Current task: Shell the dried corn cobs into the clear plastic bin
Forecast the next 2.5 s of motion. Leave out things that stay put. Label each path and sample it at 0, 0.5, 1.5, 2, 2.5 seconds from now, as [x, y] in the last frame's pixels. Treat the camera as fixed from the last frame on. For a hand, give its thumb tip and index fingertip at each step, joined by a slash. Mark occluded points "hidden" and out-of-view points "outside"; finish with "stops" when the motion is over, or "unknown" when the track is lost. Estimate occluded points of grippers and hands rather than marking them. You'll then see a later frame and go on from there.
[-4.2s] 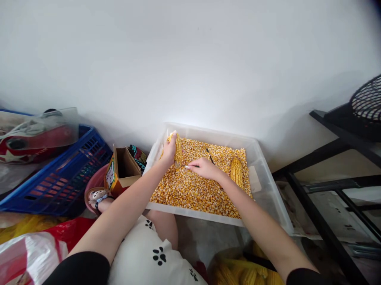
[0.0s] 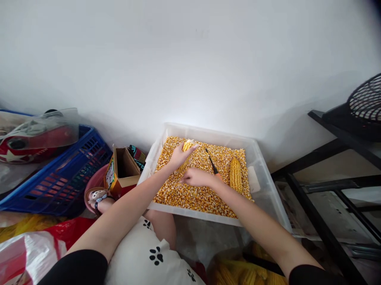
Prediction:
dried yellow corn cob: [186, 152] [179, 151] [177, 152] stops
thin metal shelling tool: [180, 181] [180, 170] stops
left hand: [195, 149]/[190, 150] [183, 140]/[183, 144] unknown
right hand: [183, 183]/[184, 187] [183, 172]/[186, 177] [183, 173]/[184, 178] [184, 170]/[186, 175] [184, 169]/[187, 175]

